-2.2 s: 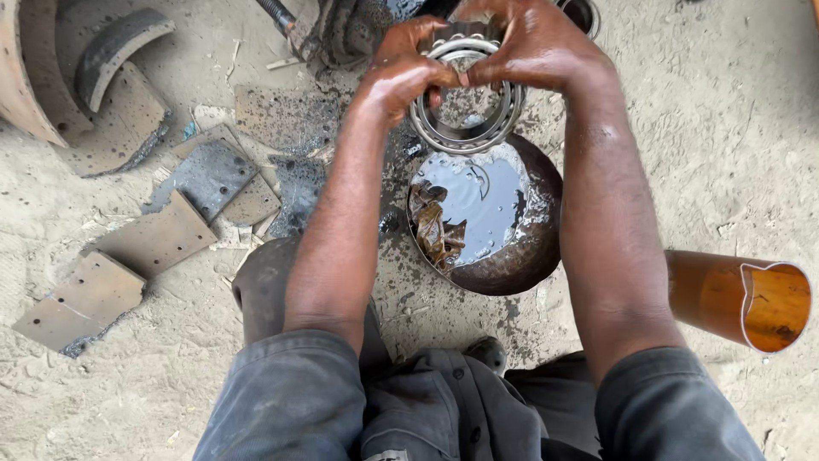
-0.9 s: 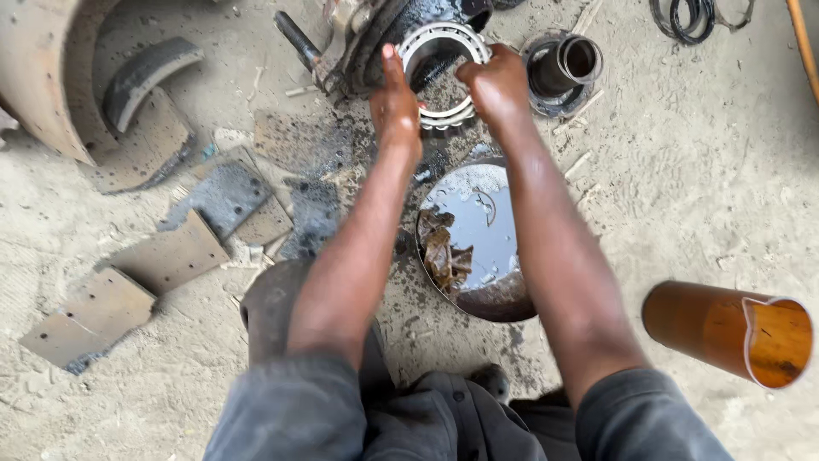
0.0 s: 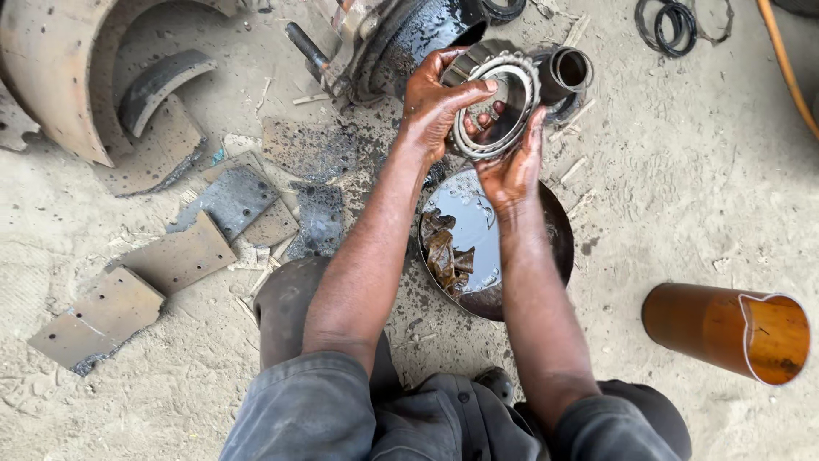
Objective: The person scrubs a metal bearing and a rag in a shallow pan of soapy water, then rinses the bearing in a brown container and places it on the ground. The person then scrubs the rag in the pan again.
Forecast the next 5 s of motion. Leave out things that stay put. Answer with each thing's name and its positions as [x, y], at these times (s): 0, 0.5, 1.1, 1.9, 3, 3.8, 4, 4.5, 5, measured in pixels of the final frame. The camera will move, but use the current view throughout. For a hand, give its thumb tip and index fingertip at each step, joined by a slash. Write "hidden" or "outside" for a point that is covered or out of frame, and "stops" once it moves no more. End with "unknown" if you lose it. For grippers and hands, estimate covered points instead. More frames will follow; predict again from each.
tapered metal roller bearing: [491, 102] [456, 57] [449, 78] [516, 66] [489, 105] [462, 68] [467, 65] [487, 132] [468, 159]
wet brown rag: [445, 252] [445, 252] [445, 252] [445, 252] [445, 252] [445, 252] [445, 252] [445, 252] [469, 245]
left hand: [499, 88]/[476, 44] [426, 38]/[419, 73] [418, 42]/[417, 70] [462, 71]/[457, 53] [486, 72]/[468, 70] [426, 39]/[416, 66] [434, 51]/[437, 94] [486, 85]/[488, 103] [485, 114]/[481, 121]
right hand: [554, 101]/[521, 87] [493, 39]/[475, 58] [494, 34]/[480, 66] [567, 78]/[543, 62] [542, 47]/[518, 68] [507, 38]/[491, 52] [515, 50]/[495, 75] [536, 139]/[500, 134] [460, 247]/[469, 232]

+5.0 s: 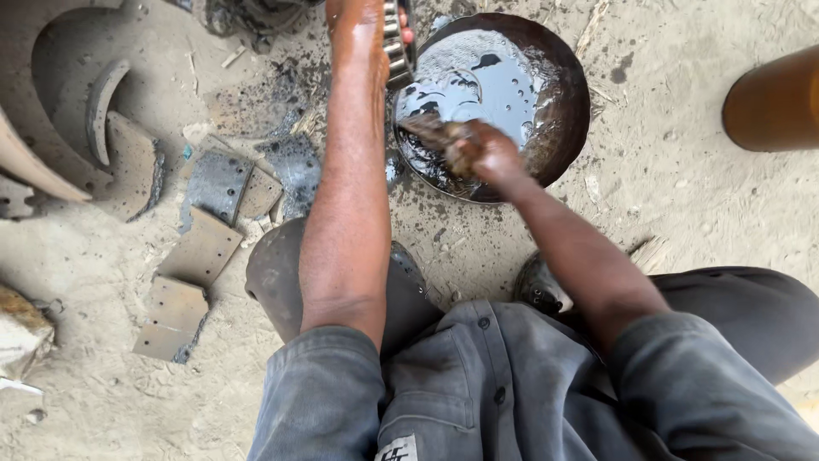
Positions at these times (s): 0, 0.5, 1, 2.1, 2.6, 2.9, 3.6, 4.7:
tapered metal roller bearing: [398, 41] [426, 66] [424, 76] [476, 83] [519, 90] [500, 84] [527, 92] [550, 45]
wet brown rag: [442, 141] [508, 177] [492, 191] [511, 152] [530, 115] [513, 108] [565, 74] [556, 97]
left hand: outside [408, 8]/[415, 17] [414, 22]/[421, 35] [464, 35]/[475, 52] [521, 59]/[508, 96] [494, 33]/[511, 69] [552, 14]/[542, 77] [563, 72]/[528, 28]
right hand: [460, 143]/[467, 121] [539, 183]/[540, 168] [494, 208]/[509, 176] [525, 113]/[535, 99] [523, 57]/[504, 65] [503, 94]/[505, 73] [536, 86]/[551, 38] [567, 27]/[555, 18]

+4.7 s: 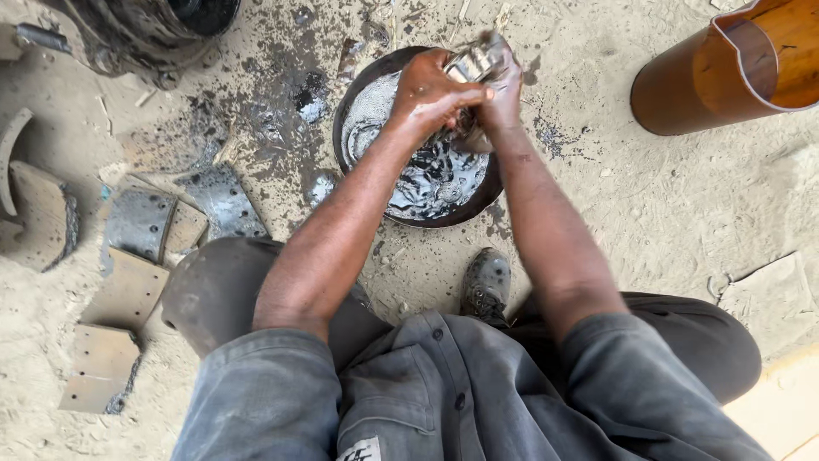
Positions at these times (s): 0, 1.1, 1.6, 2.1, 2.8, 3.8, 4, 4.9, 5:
tapered metal roller bearing: [470, 74] [469, 94] [456, 93] [462, 98] [469, 89] [467, 97] [474, 99] [446, 91] [429, 84]
wet brown rag: [475, 122] [424, 169] [457, 152] [472, 159] [473, 144] [467, 151] [421, 191] [455, 176] [459, 174]
left hand: [484, 97]/[448, 61] [461, 129]/[460, 90] [451, 126]/[444, 106] [461, 125]/[449, 110] [469, 111]/[459, 95] [463, 128]/[450, 87] [470, 133]/[458, 71] [452, 117]/[435, 81] [446, 87]/[426, 75]
right hand: [486, 56]/[475, 49] [456, 106]/[440, 99] [450, 100]/[461, 83] [458, 86]/[462, 77] [442, 95]/[444, 85] [463, 95]/[501, 62] [452, 110]/[457, 97] [461, 125]/[475, 108] [446, 161]/[480, 124]

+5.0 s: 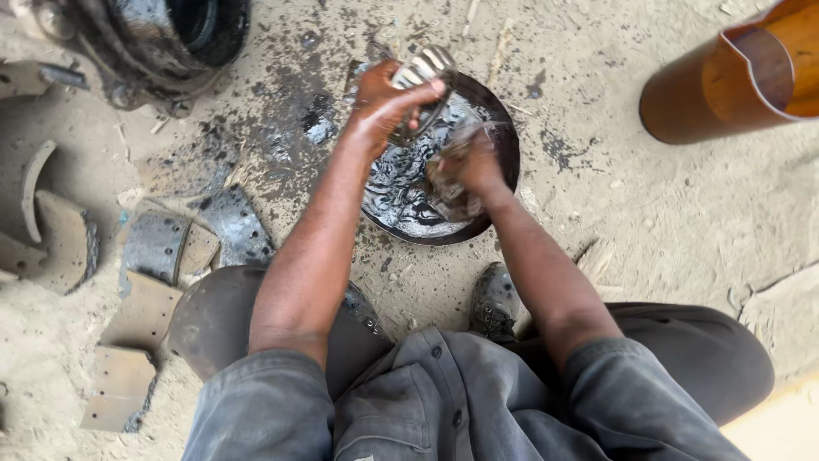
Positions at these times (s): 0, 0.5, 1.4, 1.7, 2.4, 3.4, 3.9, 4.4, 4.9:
tapered metal roller bearing: [424, 90] [496, 92] [717, 124] [696, 143] [740, 116] [815, 55] outside outside [798, 54]
wet brown rag: [456, 177] [428, 148] stops
left hand: [441, 93]/[420, 79] [539, 90]/[497, 79] [288, 121]/[258, 91] [263, 169]/[238, 146] [283, 160]/[262, 137] [343, 121]/[323, 101] [355, 112]/[335, 81] [333, 121]/[315, 88] [311, 132]/[293, 95]
right hand: [442, 164]/[476, 126] [507, 74]/[487, 77] [673, 132]/[670, 140] [661, 141]/[655, 149] [785, 84]/[744, 95] [813, 41]/[818, 39] outside outside [802, 32]/[801, 36]

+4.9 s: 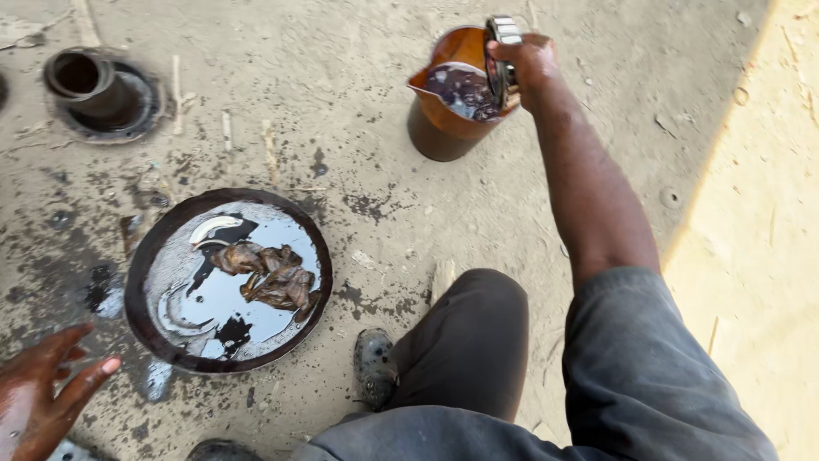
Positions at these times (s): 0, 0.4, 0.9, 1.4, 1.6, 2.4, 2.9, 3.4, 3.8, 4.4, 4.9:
tapered metal roller bearing: [503, 61] [512, 18] [409, 4] [166, 66] [127, 75] [125, 96] [124, 110] hidden hidden hidden hidden
wet brown rag: [271, 275] [271, 275] [271, 275] [271, 275] [271, 275] [271, 275] [271, 275] [271, 275] [185, 301] [170, 278] [185, 279]
thin metal ring: [192, 307] [192, 307] [192, 307] [192, 307] [192, 307] [192, 307] [192, 307] [192, 307] [192, 307] [192, 307] [159, 311]
left hand: [115, 361]/[77, 333] [91, 377]/[49, 355] outside outside outside outside outside outside outside [165, 272]/[162, 251] [138, 288]/[149, 279]
right hand: [492, 47]/[497, 47] [490, 28]/[497, 18] outside [146, 26]/[151, 39] [105, 46]/[114, 57] [89, 74]/[103, 79] [90, 90]/[107, 78] [123, 139]/[135, 139] [263, 319]/[235, 280] [243, 296]/[212, 270] [243, 274]/[237, 252]

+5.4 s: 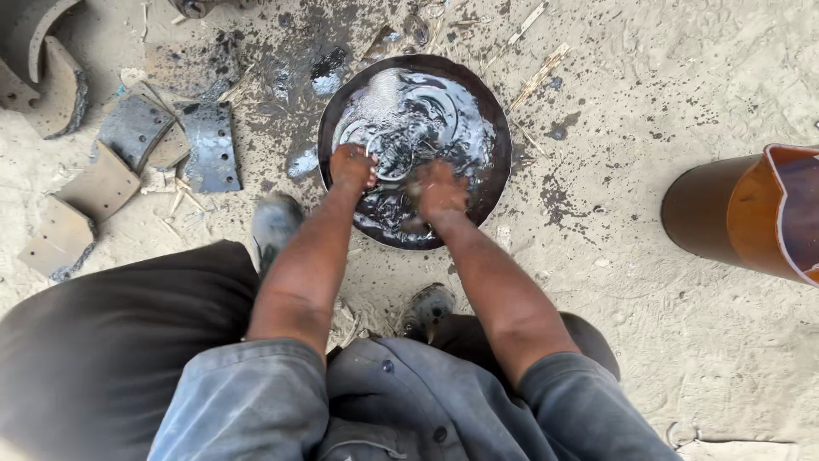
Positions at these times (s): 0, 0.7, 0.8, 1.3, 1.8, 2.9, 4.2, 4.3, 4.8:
wet brown rag: [429, 192] [469, 199] [461, 188] [417, 183] [412, 181] [430, 168] [407, 179] [406, 178] [456, 204]
thin metal ring: [389, 155] [391, 184] [391, 177] [386, 166] [397, 143] [401, 163] [403, 127] [395, 110] outside
left hand: [371, 156]/[367, 152] [400, 154]/[395, 153] [406, 154]/[402, 154] [402, 169]/[412, 165] [388, 120]/[390, 117] [406, 133]/[407, 126] [386, 118]/[390, 116] [378, 107]/[380, 105] outside
right hand: [408, 229]/[422, 172] [481, 198]/[489, 182] [479, 174]/[487, 157] [424, 175]/[423, 162] [425, 164]/[426, 157] [433, 159]/[443, 151] [404, 169]/[419, 148] [415, 175]/[437, 149] [428, 202]/[439, 170]

